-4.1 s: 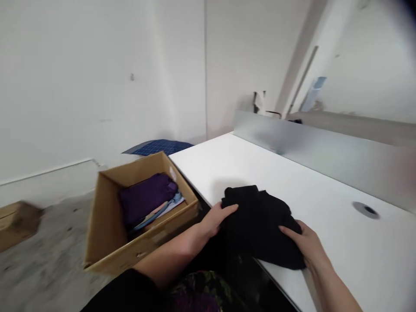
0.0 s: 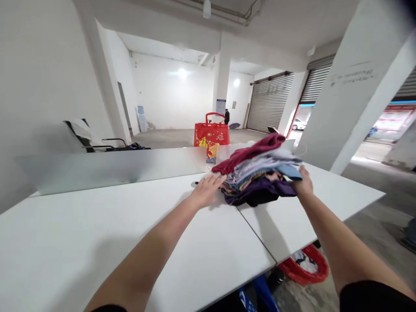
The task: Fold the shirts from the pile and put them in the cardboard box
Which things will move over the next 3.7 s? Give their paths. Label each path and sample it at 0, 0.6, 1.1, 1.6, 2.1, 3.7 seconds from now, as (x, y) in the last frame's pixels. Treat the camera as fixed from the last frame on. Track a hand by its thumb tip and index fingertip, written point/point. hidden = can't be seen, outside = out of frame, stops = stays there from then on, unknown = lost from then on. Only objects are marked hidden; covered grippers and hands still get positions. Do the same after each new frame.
stack of folded clothes: (260, 175) (263, 185) (270, 183) stops
red plaid shirt: (250, 153) (256, 169) (255, 168) (252, 163) (196, 216) (152, 275)
left hand: (216, 199)/(224, 176) (209, 229)/(211, 218) (204, 230)/(208, 226) (205, 228)/(209, 223) (171, 207)/(166, 203) outside
right hand: (289, 178)/(296, 170) (275, 203)/(266, 201) (260, 176)/(259, 171) (255, 150)/(253, 154) (216, 186)/(218, 193) (213, 247)/(207, 249)

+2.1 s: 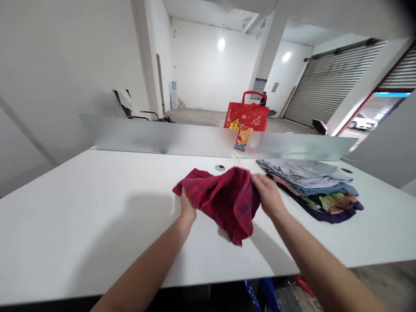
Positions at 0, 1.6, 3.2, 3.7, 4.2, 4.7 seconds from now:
red plaid shirt: (221, 199) (176, 239) (244, 197) (219, 215) (192, 216) (190, 221)
left hand: (197, 185)/(193, 180) (167, 293)/(161, 267) unknown
right hand: (251, 175)/(250, 183) (234, 234)/(227, 234) unknown

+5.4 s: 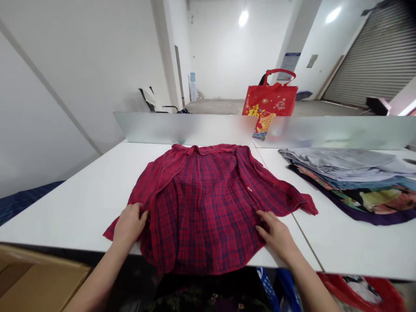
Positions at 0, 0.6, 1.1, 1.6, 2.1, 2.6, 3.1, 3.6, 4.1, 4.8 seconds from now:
red plaid shirt: (203, 206) (212, 209) (208, 206) (204, 209) (204, 206) (204, 212) (202, 210) (209, 204) (209, 199) (209, 194)
left hand: (147, 208)/(143, 207) (201, 207)/(202, 193) (212, 267)/(226, 239) (214, 243)/(220, 219) (200, 281)/(211, 249) (191, 268)/(195, 267) (204, 253)/(201, 249) (222, 163)/(218, 164) (220, 166)/(220, 158) (216, 153)/(217, 153)
right hand: (260, 223)/(255, 213) (289, 203)/(288, 200) (312, 163)/(313, 166) (236, 229)/(233, 222) (274, 245)/(273, 235) (288, 255)/(290, 262) (241, 283)/(232, 279) (223, 260)/(214, 257) (233, 250)/(221, 253) (215, 184)/(214, 186)

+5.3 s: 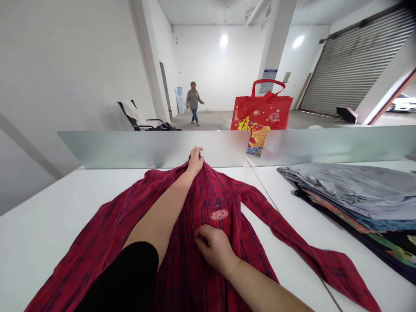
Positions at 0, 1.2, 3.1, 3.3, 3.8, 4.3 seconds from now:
red plaid shirt: (192, 243) (188, 260) (189, 277) (189, 280) (184, 293) (187, 286)
left hand: (200, 158)/(203, 152) (210, 197)/(212, 189) (189, 215)/(189, 217) (202, 250)/(202, 248) outside outside
right hand: (200, 241)/(194, 243) (197, 237)/(193, 240) (251, 217)/(250, 217) (251, 217)/(250, 216) (251, 217)/(250, 216) (260, 220)/(257, 221)

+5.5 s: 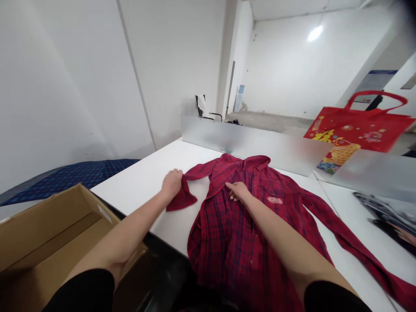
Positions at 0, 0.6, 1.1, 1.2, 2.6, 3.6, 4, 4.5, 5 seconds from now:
red plaid shirt: (250, 225) (252, 218) (244, 206) (248, 218) (257, 230) (254, 228) (246, 223) (255, 236) (254, 230)
left hand: (177, 177)/(181, 177) (206, 210)/(199, 207) (220, 203)/(226, 201) (212, 204)/(218, 203) (206, 227)/(202, 220) (185, 227)/(187, 210) (161, 237)/(174, 230) (184, 248)/(187, 239) (202, 259)/(205, 232)
right hand: (225, 184)/(229, 190) (218, 182)/(220, 186) (221, 185)/(224, 190) (233, 184)/(234, 185) (254, 204)/(253, 199) (230, 258)/(224, 236) (263, 250)/(260, 239) (334, 256)/(332, 249) (238, 236)/(241, 236)

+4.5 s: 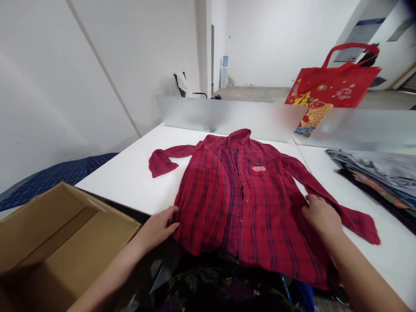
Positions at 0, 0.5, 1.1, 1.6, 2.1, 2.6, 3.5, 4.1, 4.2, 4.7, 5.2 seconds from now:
red plaid shirt: (237, 198) (236, 193) (238, 195) (236, 199) (228, 189) (226, 187) (227, 191) (227, 190) (227, 190) (227, 189) (231, 194)
left hand: (174, 217)/(177, 210) (192, 223)/(193, 202) (188, 219)/(190, 201) (200, 193)/(201, 188) (215, 173)/(211, 162) (216, 176)/(213, 165) (193, 147)/(195, 151) (192, 142)/(191, 144) (192, 141)/(191, 141) (211, 144)/(211, 142) (236, 152)/(231, 151)
right hand: (302, 201)/(302, 197) (222, 200)/(225, 200) (221, 219)/(226, 192) (236, 217)/(229, 211) (228, 140)/(230, 141) (237, 132)/(237, 135) (223, 165)/(224, 159) (225, 164)/(226, 157) (226, 164)/(226, 157) (232, 161)/(229, 156) (240, 158)/(240, 159)

